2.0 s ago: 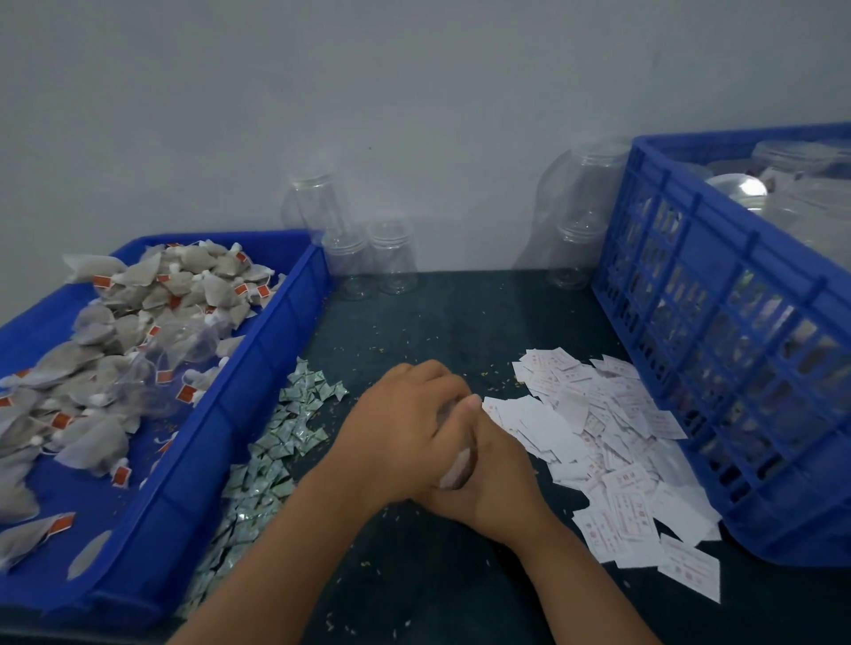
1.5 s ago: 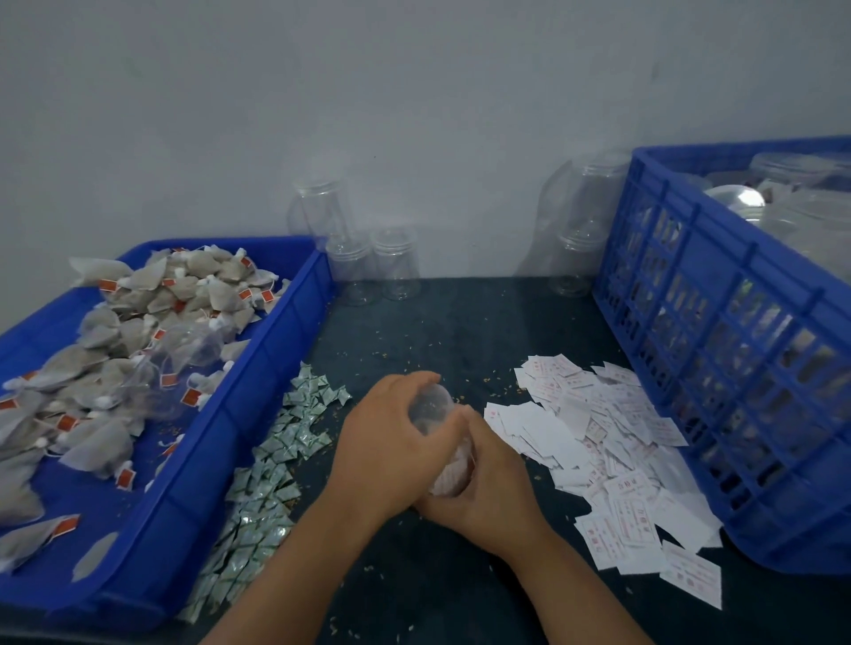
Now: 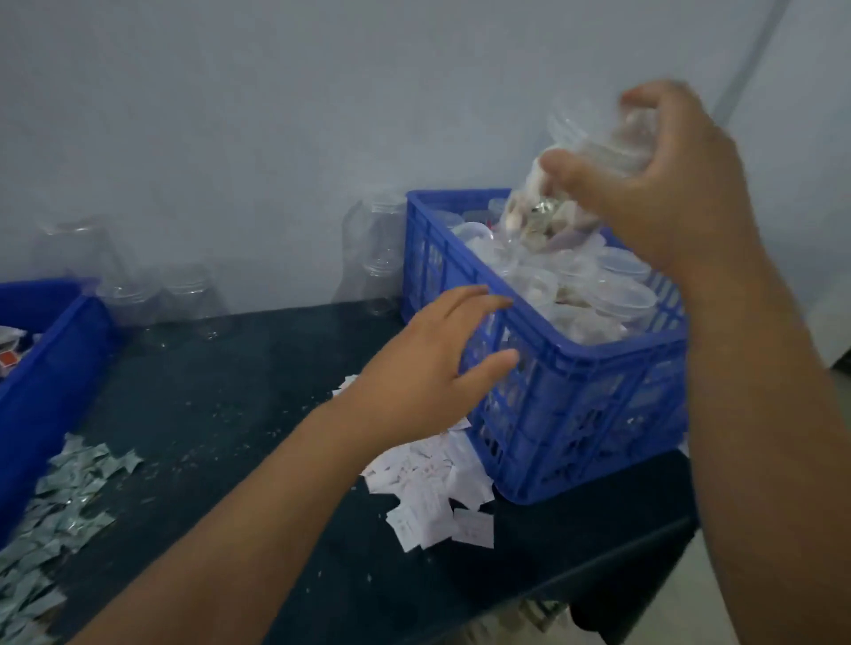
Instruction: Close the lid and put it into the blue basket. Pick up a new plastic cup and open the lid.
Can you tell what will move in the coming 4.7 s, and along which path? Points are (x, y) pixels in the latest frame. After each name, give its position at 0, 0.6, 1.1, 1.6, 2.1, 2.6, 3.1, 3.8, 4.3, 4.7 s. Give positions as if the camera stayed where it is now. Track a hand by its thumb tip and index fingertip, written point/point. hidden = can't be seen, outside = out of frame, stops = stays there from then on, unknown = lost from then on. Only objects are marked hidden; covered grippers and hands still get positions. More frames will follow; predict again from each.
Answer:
clear plastic jar of tea bags: (574, 186) (660, 297) (663, 301) (684, 311) hidden hidden hidden hidden hidden hidden
round clear plastic lid: (602, 133) (665, 271) (664, 283) (690, 289) hidden hidden hidden hidden hidden hidden
clear plastic jar: (195, 303) (195, 303) (195, 303) (195, 303) (195, 303) (195, 303) (200, 327) (238, 475) (239, 497) (264, 445)
round clear plastic lid: (187, 278) (187, 278) (187, 278) (187, 278) (187, 278) (187, 278) (194, 287) (218, 436) (190, 472) (148, 442)
left hand: (513, 352)/(513, 303) (569, 347)/(562, 326) (570, 348)/(568, 328) (449, 351)/(433, 385) (233, 443)/(208, 487) (229, 448)/(214, 474) (214, 435)/(210, 466) (130, 417)/(182, 407) (237, 463)/(234, 432) (154, 387)/(183, 399)
right hand: (549, 142)/(613, 97) (649, 323)/(666, 271) (640, 323)/(659, 245) (444, 299)/(439, 312) (273, 455)/(274, 430) (178, 316)/(236, 277) (176, 308)/(215, 306) (207, 538)/(215, 440) (183, 553)/(210, 446) (213, 505)/(274, 406)

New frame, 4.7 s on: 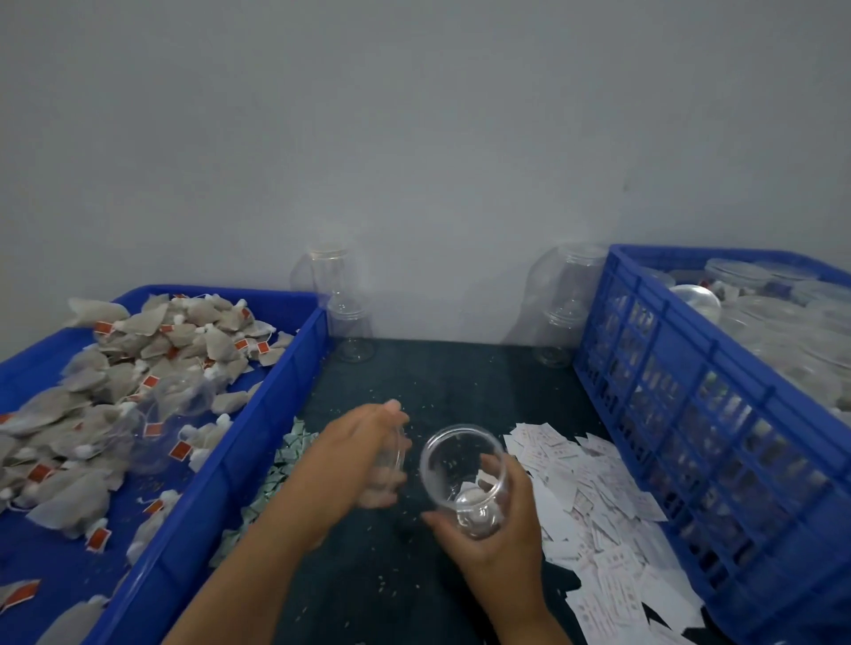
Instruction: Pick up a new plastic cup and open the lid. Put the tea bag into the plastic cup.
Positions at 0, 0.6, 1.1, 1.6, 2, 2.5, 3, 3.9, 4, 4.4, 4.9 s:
clear plastic jar: (468, 484) (449, 498) (434, 507) (424, 511) (425, 510) (420, 510) (433, 504) (436, 500) (440, 501) (444, 504) (422, 510)
round clear plastic lid: (388, 456) (390, 513) (377, 515) stops
bunch of tea bags with orange tags: hidden hidden hidden hidden (178, 430) (267, 362) (421, 451) (433, 469) (438, 477) (445, 517) (423, 518)
left hand: (393, 406)/(409, 421) (392, 485)/(380, 465) (210, 419)/(225, 422) (204, 482)/(227, 467) (200, 412)/(170, 399) (275, 338)/(256, 323) (441, 446)/(422, 428) (440, 428)/(425, 422) (454, 449)/(444, 445) (443, 478)/(438, 504) (215, 427)/(233, 411)
right hand: (419, 528)/(482, 448) (414, 550)/(454, 463) (402, 559)/(430, 478) (396, 565)/(423, 478) (387, 558)/(428, 474) (391, 563)/(424, 470) (396, 545)/(430, 471) (404, 534)/(436, 469) (408, 529)/(441, 463) (408, 534)/(441, 468) (396, 576)/(421, 479)

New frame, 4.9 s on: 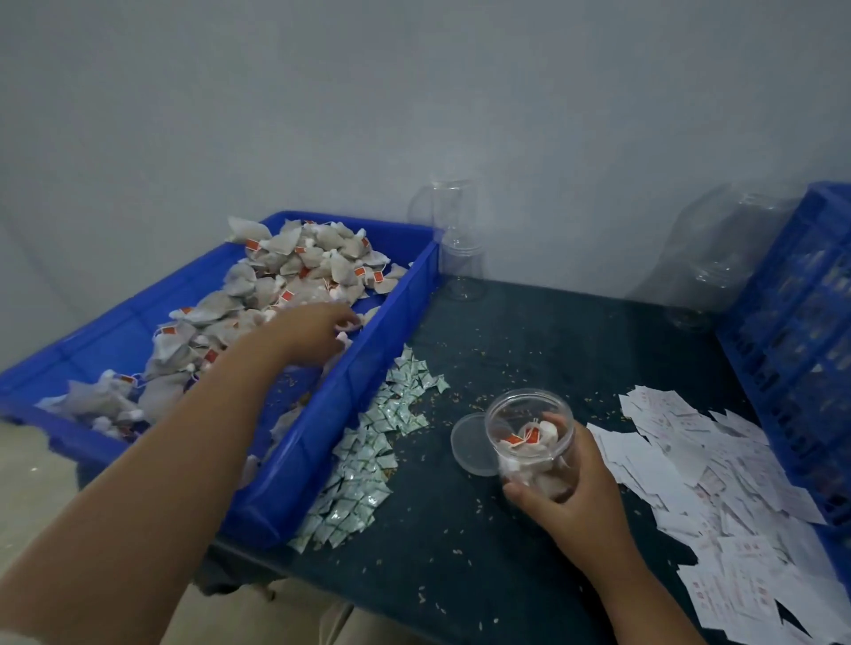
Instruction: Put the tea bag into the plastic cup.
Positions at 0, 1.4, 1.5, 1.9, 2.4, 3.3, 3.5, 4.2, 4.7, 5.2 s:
tea bags with orange tags: (346, 338) (533, 438) (529, 440) (526, 440) (528, 439) (527, 439) (526, 439) hidden hidden hidden
bunch of tea bags with orange tags: hidden hidden hidden hidden (332, 327) (333, 301) (336, 267) (524, 339) (524, 404) (541, 446)
left hand: (341, 339)/(355, 327) (466, 302)/(473, 309) (382, 297)/(393, 294) (311, 373)/(312, 375) (327, 334)/(324, 348) (330, 333)/(334, 322) (337, 285)/(340, 283) (526, 323)/(538, 311) (538, 353)/(515, 371) (516, 403)/(500, 430)
right hand: (503, 499)/(534, 417) (505, 483)/(534, 415) (500, 483)/(532, 415) (498, 482)/(530, 413) (498, 488)/(531, 417) (499, 488)/(530, 415) (499, 488)/(530, 415) (509, 477)/(545, 410) stops

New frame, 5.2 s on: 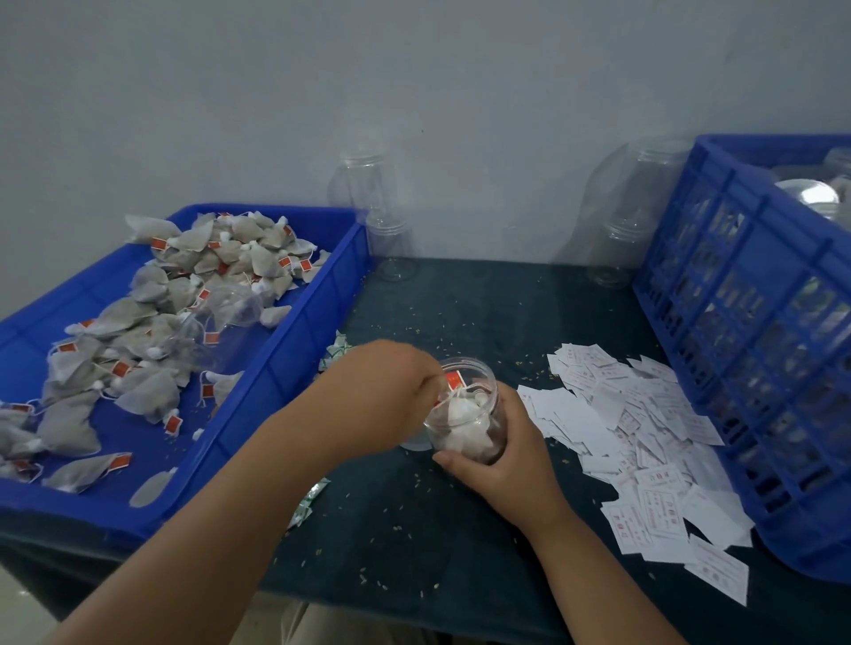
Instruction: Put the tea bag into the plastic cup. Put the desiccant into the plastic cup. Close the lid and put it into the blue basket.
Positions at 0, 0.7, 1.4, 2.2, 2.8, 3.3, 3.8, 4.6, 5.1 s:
clear plastic jar: (465, 414) (462, 412) (463, 413) (599, 366) (529, 385) (502, 397) (500, 403) (490, 423) (480, 461)
round clear plastic lid: (418, 434) (418, 434) (418, 434) (418, 434) (418, 434) (418, 434) (425, 392) (477, 395) (486, 416)
bunch of tea bags with orange tags: (465, 415) (469, 425) (469, 425) (595, 376) (530, 396) (509, 416) (504, 420) hidden hidden
small green desiccant packet: hidden (362, 366) (458, 355) hidden hidden hidden hidden hidden hidden
white paper label: hidden hidden hidden (526, 408) (469, 307) (500, 392) (498, 394) hidden hidden
left hand: (435, 376)/(422, 405) (357, 368)/(366, 365) (463, 361)/(457, 354) (518, 424)/(502, 414) (453, 316)/(457, 308) (432, 331)/(455, 323) (433, 385)/(422, 360) (502, 421)/(502, 357) (530, 440)/(529, 407)
right hand: (434, 452)/(465, 385) (430, 455)/(467, 382) (426, 451)/(466, 375) (553, 371)/(614, 352) (495, 408)/(540, 353) (465, 427)/(507, 362) (469, 434)/(504, 366) (451, 454)/(473, 395) (461, 459)/(465, 395)

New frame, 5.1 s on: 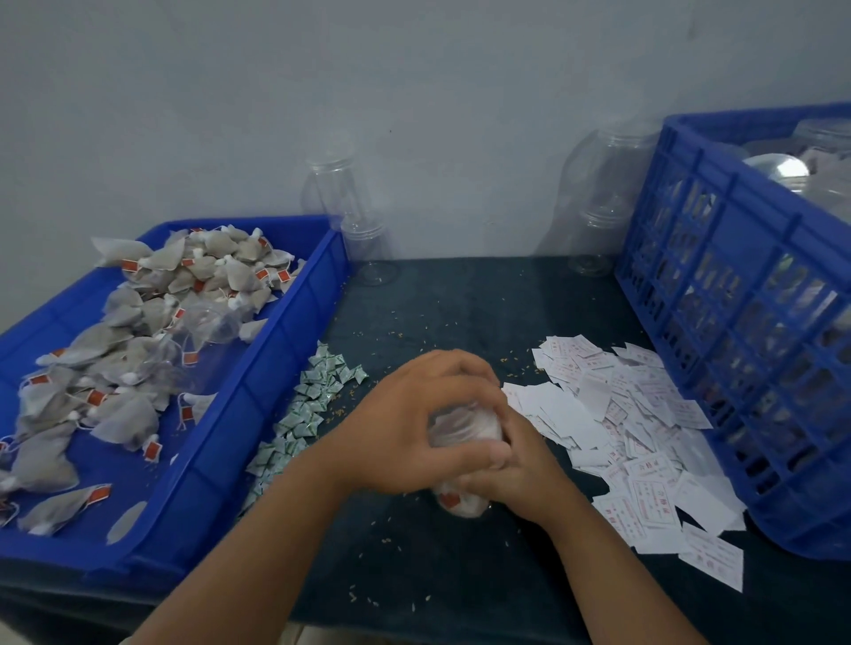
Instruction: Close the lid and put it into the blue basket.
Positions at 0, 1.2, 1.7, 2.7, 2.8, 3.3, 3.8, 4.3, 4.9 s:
clear plastic jar: (464, 465) (456, 456) (439, 431) outside outside outside outside outside hidden
round clear plastic lid: (463, 420) (442, 400) (430, 389) outside outside outside outside outside hidden
left hand: (507, 442)/(507, 408) (479, 421)/(473, 356) (455, 418)/(431, 369) outside outside outside outside outside (530, 335)/(519, 362)
right hand: (444, 465)/(446, 399) (433, 468)/(440, 416) (487, 372)/(456, 367) outside outside (813, 106)/outside (848, 192)/outside (832, 46)/outside (516, 297)/(506, 326)

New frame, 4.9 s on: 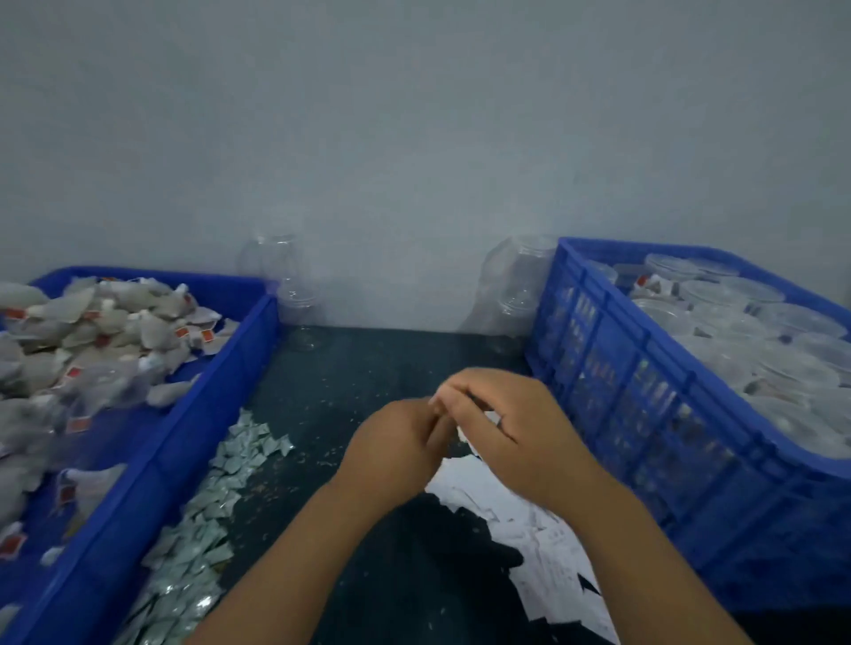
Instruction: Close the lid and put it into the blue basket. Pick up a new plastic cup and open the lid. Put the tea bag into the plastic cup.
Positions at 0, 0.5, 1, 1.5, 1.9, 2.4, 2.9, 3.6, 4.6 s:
clear plastic jar: (281, 258) (281, 258) (283, 261) (307, 339) (353, 470) (359, 489) (390, 455) (345, 484) (334, 492)
round clear plastic lid: (277, 238) (277, 238) (277, 235) (299, 300) (346, 440) (338, 463) (280, 475) (299, 525) (299, 525)
bunch of tea bags with orange tags: hidden hidden hidden hidden hidden hidden outside outside (8, 482)
left hand: (453, 416)/(443, 440) (325, 460)/(307, 482) (330, 458)/(307, 480) (298, 448)/(306, 464) (286, 422)/(310, 438) (379, 477)/(373, 423) (285, 413)/(294, 457) (253, 391)/(242, 424) (63, 443)/(11, 470)
right hand: (445, 387)/(435, 411) (310, 379)/(336, 344) (262, 278)/(310, 252) (277, 366)/(328, 317) (312, 520)/(359, 438) (319, 526)/(352, 447) (340, 496)/(405, 426) (312, 552)/(353, 449) (294, 561)/(340, 455)

